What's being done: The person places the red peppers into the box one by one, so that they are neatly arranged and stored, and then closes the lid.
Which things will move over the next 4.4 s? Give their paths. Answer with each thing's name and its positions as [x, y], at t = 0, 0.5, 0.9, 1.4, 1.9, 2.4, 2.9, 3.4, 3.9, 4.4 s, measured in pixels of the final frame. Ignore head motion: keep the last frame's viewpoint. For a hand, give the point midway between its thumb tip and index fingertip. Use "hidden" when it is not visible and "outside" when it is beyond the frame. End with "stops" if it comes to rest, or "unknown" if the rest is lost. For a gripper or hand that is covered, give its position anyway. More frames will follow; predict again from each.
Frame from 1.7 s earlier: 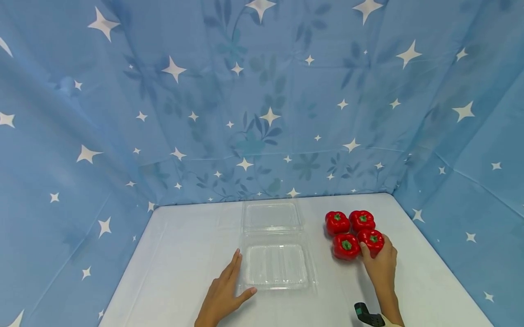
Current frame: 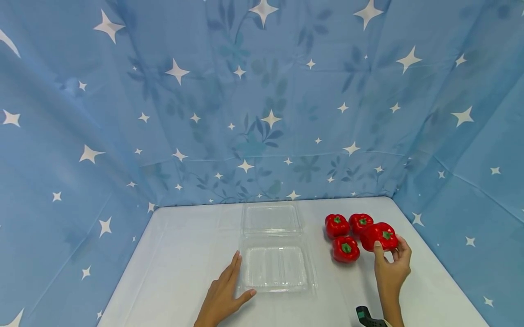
red bell pepper: [379, 237] [369, 231] [354, 226] [333, 225] [304, 232] [286, 241] [278, 244] [267, 251] [264, 251] [260, 251]
right hand: [393, 239] [379, 232] [367, 229] [343, 226] [312, 233] [288, 240] [282, 244] [269, 250] [266, 251] [264, 250]

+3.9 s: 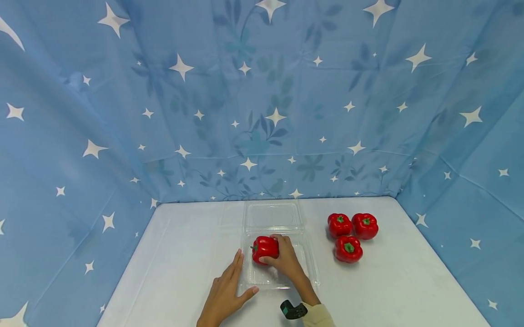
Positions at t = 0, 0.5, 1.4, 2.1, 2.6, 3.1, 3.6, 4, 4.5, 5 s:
right hand: [269, 249] [267, 248] [268, 249] [269, 249] [270, 249] [276, 247] [286, 238] [307, 227] [348, 231] [356, 243]

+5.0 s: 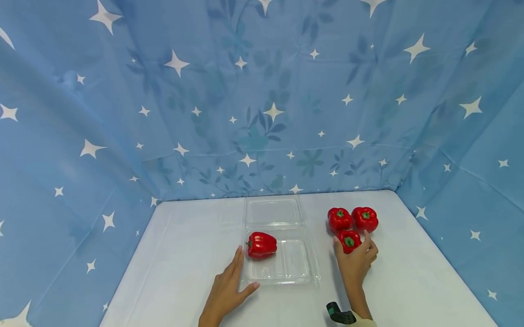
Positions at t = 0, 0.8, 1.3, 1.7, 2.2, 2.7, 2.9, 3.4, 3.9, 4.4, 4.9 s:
red bell pepper: [349, 243] [349, 241] [349, 242] [350, 242] [348, 239] [343, 240] [340, 239] [328, 232] [313, 232] [303, 235] [298, 237]
right hand: [356, 238] [353, 242] [353, 243] [355, 241] [355, 237] [352, 234] [349, 232] [335, 230] [319, 231] [306, 236] [299, 239]

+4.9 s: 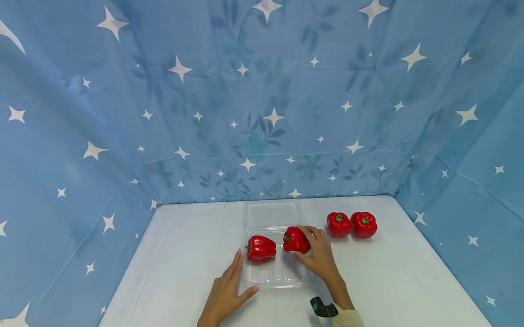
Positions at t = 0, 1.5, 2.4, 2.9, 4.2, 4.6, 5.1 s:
right hand: [299, 242] [292, 248] [297, 248] [297, 249] [299, 244] [318, 230] [348, 227]

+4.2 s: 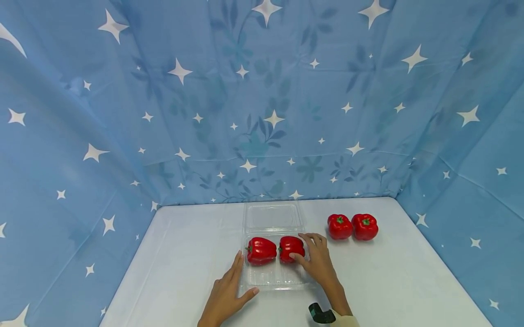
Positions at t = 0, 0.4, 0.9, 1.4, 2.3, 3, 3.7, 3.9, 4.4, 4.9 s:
red bell pepper: [364, 227] [364, 227] [364, 227] [364, 227] [365, 226] [366, 230] [370, 231] [372, 231] [376, 233] [375, 237]
right hand: [299, 246] [318, 232] [348, 229] [369, 230] [368, 235] [373, 235] [381, 233] stops

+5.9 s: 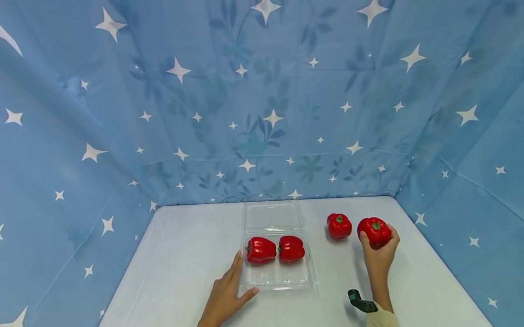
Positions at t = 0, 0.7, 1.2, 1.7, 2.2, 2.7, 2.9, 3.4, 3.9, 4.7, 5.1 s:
red bell pepper: [374, 233] [344, 226] [318, 233] [293, 246] [275, 261] [268, 266] [267, 267] [266, 268] stops
right hand: [380, 230] [352, 226] [325, 232] [296, 247] [276, 260] [269, 266] [268, 267] [266, 265] [265, 266] [263, 269] [262, 270]

